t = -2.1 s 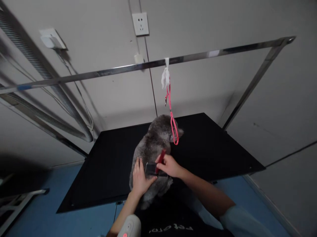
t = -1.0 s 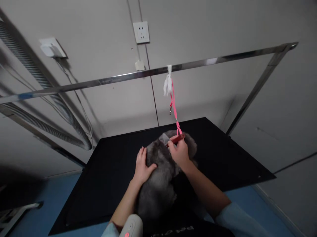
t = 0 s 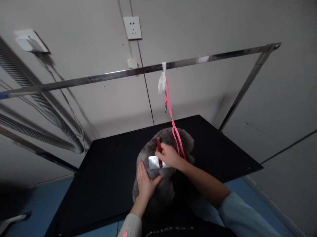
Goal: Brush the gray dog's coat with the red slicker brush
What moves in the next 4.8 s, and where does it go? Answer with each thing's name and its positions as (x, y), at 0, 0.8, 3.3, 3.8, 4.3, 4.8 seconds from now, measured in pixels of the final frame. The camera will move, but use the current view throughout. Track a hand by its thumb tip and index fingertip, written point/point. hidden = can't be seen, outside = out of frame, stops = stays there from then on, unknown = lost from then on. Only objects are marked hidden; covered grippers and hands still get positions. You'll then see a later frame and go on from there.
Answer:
red slicker brush: (158, 157) (152, 161) (166, 154) (158, 172) (151, 194) (160, 181)
left hand: (159, 175)/(142, 162) (158, 181)/(140, 167) (158, 196)/(160, 191) (156, 201)/(157, 197) (154, 209)/(157, 205) (153, 216)/(157, 210)
right hand: (158, 153)/(160, 152) (155, 151)/(158, 150) (166, 155)/(167, 152) (160, 169)/(161, 165) (156, 180)/(158, 176) (158, 184)/(160, 178)

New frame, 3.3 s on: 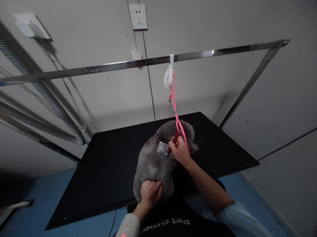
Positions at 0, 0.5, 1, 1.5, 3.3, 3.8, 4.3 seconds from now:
red slicker brush: (168, 146) (161, 163) (154, 182) (162, 171) (146, 224) (146, 177) (152, 183)
left hand: (160, 185)/(161, 181) (158, 190)/(158, 186) (155, 197)/(158, 193) (155, 203)/(159, 198) (146, 167)/(149, 166) (143, 167)/(149, 171) unknown
right hand: (168, 147)/(169, 144) (163, 160)/(164, 157) (159, 170)/(161, 166) (160, 173)/(162, 169) outside/(142, 233) (136, 217)/(140, 214) (140, 214)/(144, 213)

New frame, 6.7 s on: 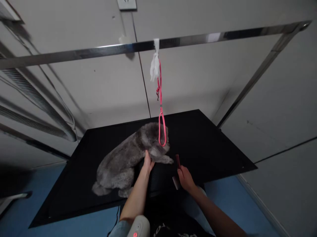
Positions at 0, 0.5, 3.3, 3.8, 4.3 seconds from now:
red slicker brush: (177, 174) (155, 187) (232, 186) (158, 235) (163, 201)
gray dog: (131, 157) (130, 163) (146, 153) (143, 152) (141, 151)
left hand: (148, 149)/(155, 148) (149, 169)/(155, 170) (167, 161)/(169, 163) unknown
right hand: (177, 168)/(175, 172) (163, 173)/(163, 172) (230, 184)/(230, 179) outside (163, 213)/(157, 213)

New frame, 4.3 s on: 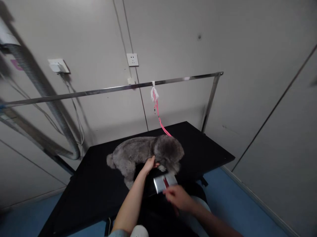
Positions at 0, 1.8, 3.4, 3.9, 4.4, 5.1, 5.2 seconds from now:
red slicker brush: (166, 184) (176, 172) hidden (179, 169) (195, 206) (154, 184) (148, 178)
gray dog: (145, 153) (145, 158) (148, 163) (146, 159) (145, 161) (143, 167) (135, 165)
left hand: (153, 155)/(156, 160) (167, 171)/(169, 175) (172, 172)/(174, 172) (167, 166)/(168, 164) (161, 159)/(164, 158) (141, 169)/(138, 180) (135, 170)/(131, 181)
right hand: (167, 192)/(163, 195) (180, 188)/(175, 188) (176, 205)/(173, 208) (181, 187)/(176, 185) (200, 224)/(193, 210) (162, 195)/(157, 196) (156, 186)/(152, 189)

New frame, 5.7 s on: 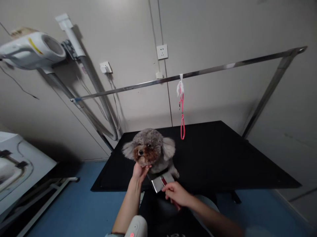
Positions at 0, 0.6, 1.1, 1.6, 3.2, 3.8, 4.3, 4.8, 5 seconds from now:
red slicker brush: (164, 184) (168, 177) (184, 180) (155, 178) (179, 178) (149, 181) (144, 164) (147, 168) (144, 161)
gray dog: (153, 153) (158, 150) (156, 152) (156, 151) hidden (133, 160) (129, 160) (129, 159) (126, 160)
left hand: (145, 156)/(142, 162) (148, 148)/(147, 152) (158, 168)/(151, 165) (144, 182)/(143, 179) unknown
right hand: (163, 182)/(160, 183) (167, 179)/(164, 179) (181, 185)/(183, 184) (162, 182)/(157, 183) (184, 190)/(179, 188) (151, 182)/(146, 185) (155, 170)/(149, 174) (150, 171)/(145, 175) (151, 165)/(147, 169)

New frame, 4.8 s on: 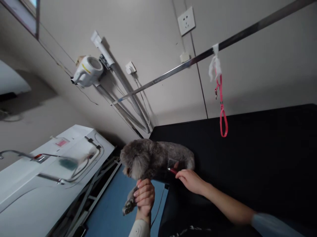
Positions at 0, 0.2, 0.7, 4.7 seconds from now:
red slicker brush: (173, 169) (169, 161) (154, 185) (192, 173)
left hand: (139, 177)/(144, 189) (138, 185)/(142, 195) (141, 196)/(142, 206) unknown
right hand: (176, 172)/(171, 175) (177, 166)/(172, 170) (166, 170)/(162, 170) (188, 177)/(192, 179)

